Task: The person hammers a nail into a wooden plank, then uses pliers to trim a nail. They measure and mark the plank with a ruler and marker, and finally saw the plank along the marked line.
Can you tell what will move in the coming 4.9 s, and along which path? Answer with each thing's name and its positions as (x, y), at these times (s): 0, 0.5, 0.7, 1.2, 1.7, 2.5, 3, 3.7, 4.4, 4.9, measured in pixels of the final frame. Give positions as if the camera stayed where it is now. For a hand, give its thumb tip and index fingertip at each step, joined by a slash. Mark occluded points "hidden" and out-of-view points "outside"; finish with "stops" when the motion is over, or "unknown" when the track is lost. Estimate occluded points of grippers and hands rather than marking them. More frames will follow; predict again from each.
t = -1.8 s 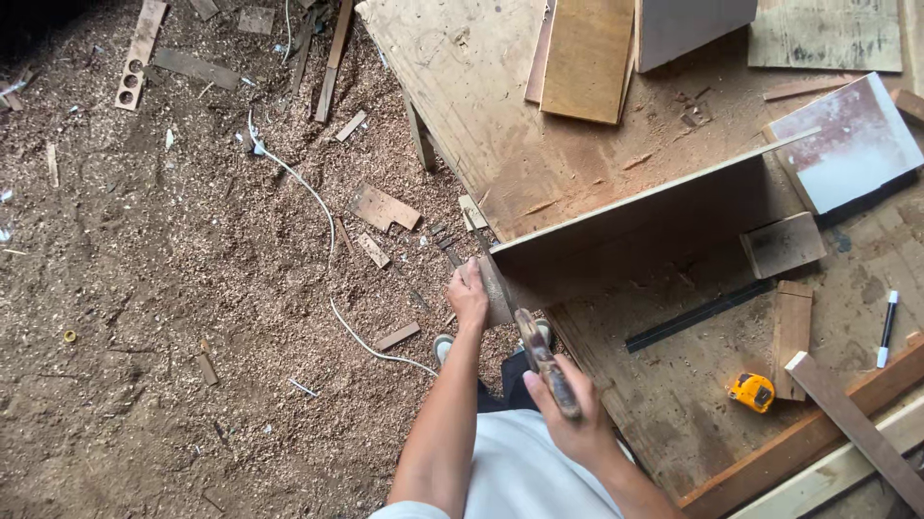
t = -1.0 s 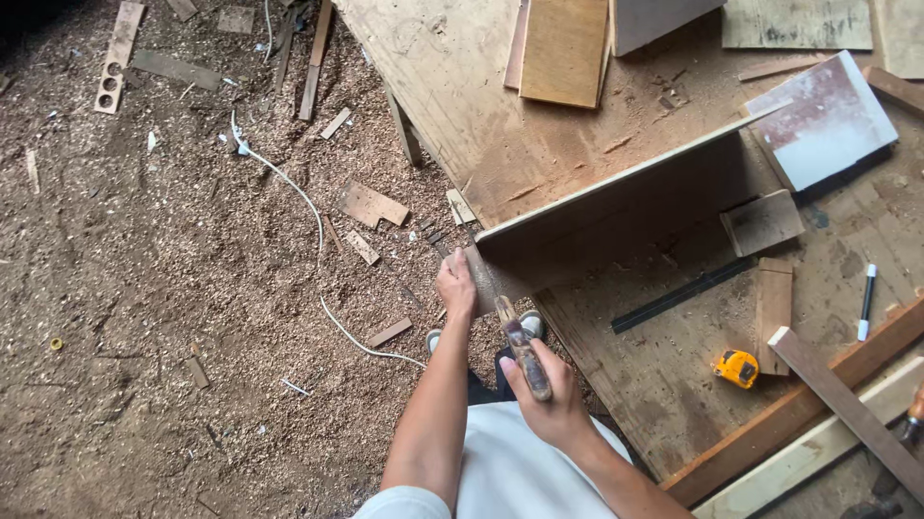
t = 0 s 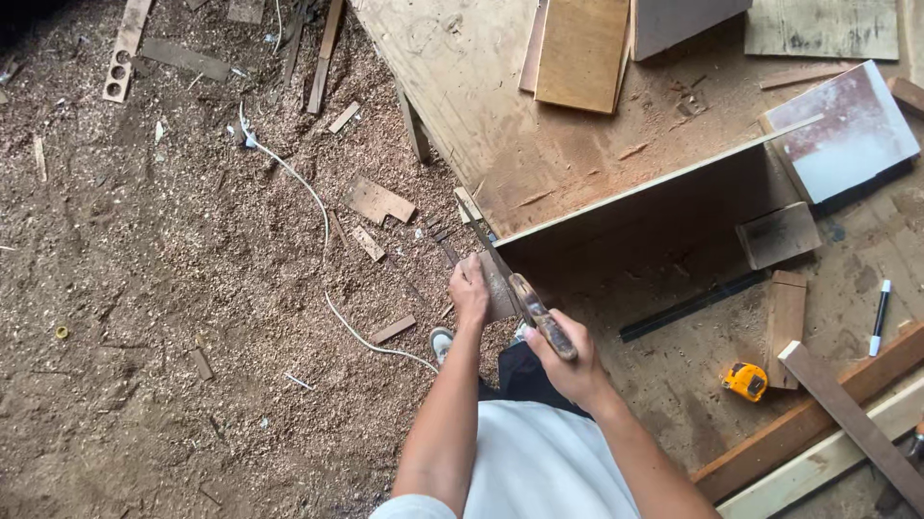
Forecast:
hand saw with wooden handle: (505, 271) (473, 289) (472, 281) (471, 280) (476, 299) (476, 289) (485, 315) (473, 313) (465, 264) (467, 277)
L-shaped wooden plank assembly: (635, 219) (602, 221) (601, 215) (601, 216) (602, 220) (596, 215) (597, 213) (587, 216) (608, 223) (609, 227)
left hand: (472, 258)/(477, 265) (442, 267)/(452, 280) (444, 263)/(457, 275) (449, 260)/(452, 269) (446, 255)/(448, 264) (440, 253)/(449, 262) (438, 250)/(444, 257) (436, 254)/(440, 262) (449, 260)/(455, 266) (455, 264)/(459, 268)
right hand: (529, 334)/(538, 342) (492, 357)/(503, 359) (490, 344)/(502, 352) (493, 341)/(505, 347) (493, 367)/(505, 377) (505, 358)/(521, 370) (509, 397)/(525, 401) (496, 395)/(512, 405) (474, 321)/(482, 330) (486, 344)/(497, 347)

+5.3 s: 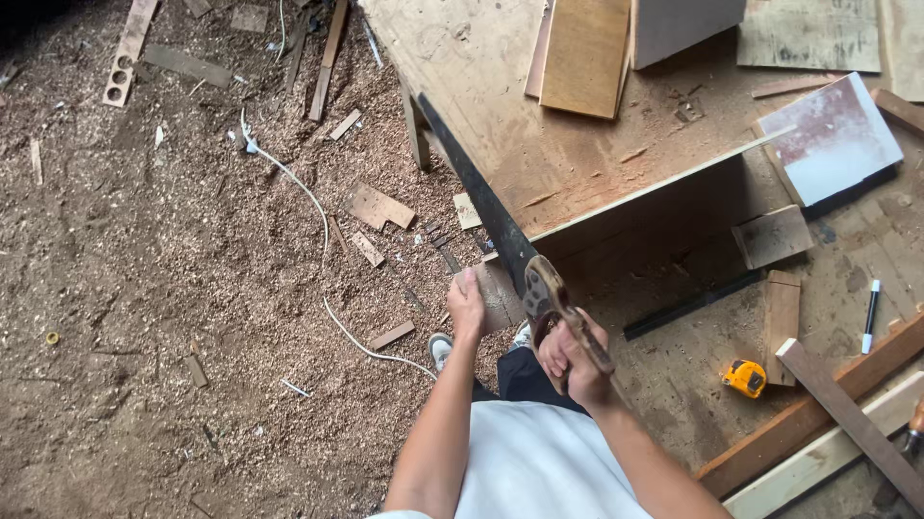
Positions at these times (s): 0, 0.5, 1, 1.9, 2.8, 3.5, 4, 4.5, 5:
hand saw with wooden handle: (508, 238) (500, 245) (500, 251) (506, 275) (502, 274) (504, 272) stops
left hand: (469, 268)/(473, 276) (463, 251)/(478, 254) (479, 258)/(483, 258) (470, 254)/(472, 274) (466, 252)/(467, 279) (464, 246)/(467, 270) (475, 258)/(478, 282) stops
right hand: (566, 333)/(566, 352) (580, 320)/(577, 345) (576, 324)/(576, 349) (550, 351)/(558, 359) (528, 340)/(540, 350) (534, 338)/(545, 351) (517, 315)/(530, 322) (517, 321)/(529, 327) (530, 336)/(541, 345)

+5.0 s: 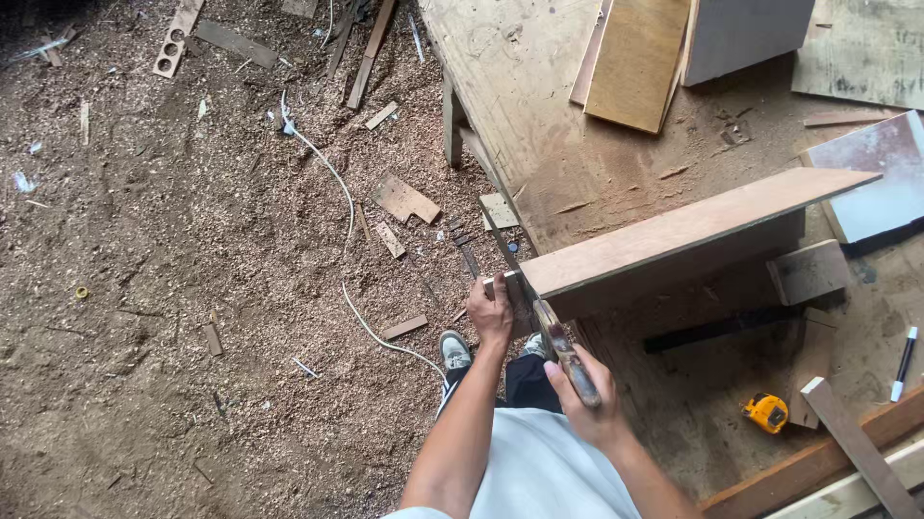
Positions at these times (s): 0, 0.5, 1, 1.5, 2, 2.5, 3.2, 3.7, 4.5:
hand saw with wooden handle: (530, 288) (522, 290) (516, 282) (524, 285) (511, 272) (520, 284) (524, 290) (509, 274) (520, 290)
L-shaped wooden plank assembly: (676, 252) (658, 245) (653, 239) (662, 240) (655, 249) (665, 250) (657, 245) stops
left hand: (501, 274)/(496, 295) (499, 272)/(501, 281) (493, 265)/(493, 280) (497, 266)/(497, 288) (494, 265)/(493, 279) (493, 255)/(495, 280) stops
right hand: (550, 364)/(561, 374) (538, 358)/(549, 365) (530, 345)/(542, 353) (539, 342)/(546, 347) (525, 322)/(533, 332) (537, 353)/(544, 357) (544, 363)/(548, 366) (522, 334)/(535, 341) (540, 369)/(545, 382)

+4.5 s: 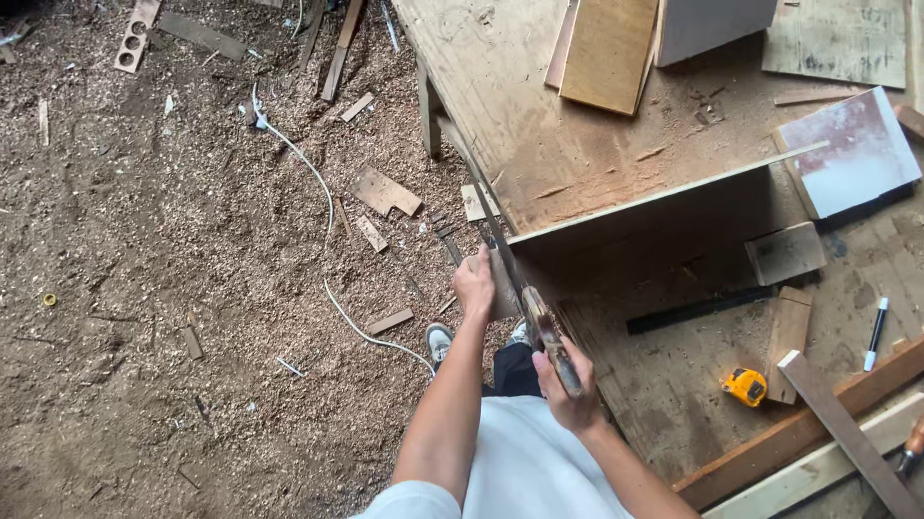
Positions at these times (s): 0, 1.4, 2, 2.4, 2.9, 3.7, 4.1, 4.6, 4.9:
hand saw with wooden handle: (515, 275) (525, 290) (517, 273) (527, 285) (502, 253) (504, 253) (509, 268) (489, 201) (466, 136)
L-shaped wooden plank assembly: (648, 231) (649, 232) (642, 221) (637, 217) (639, 216) (638, 217) (641, 226) (625, 224) (625, 224)
left hand: (485, 245)/(484, 269) (483, 249)/(483, 276) (477, 237)/(476, 265) (474, 236)/(475, 261) (481, 241)/(480, 261) (483, 241)/(484, 265) (482, 246)/(484, 265) (441, 251)/(444, 260) (392, 248)/(398, 253)
right hand: (537, 352)/(543, 365) (548, 360)/(558, 375) (533, 336)/(545, 352) (552, 359)/(557, 370) (515, 312)/(527, 322) (520, 305)/(528, 319) (526, 341)/(535, 351) (491, 288)/(503, 288) (446, 209)/(461, 204)

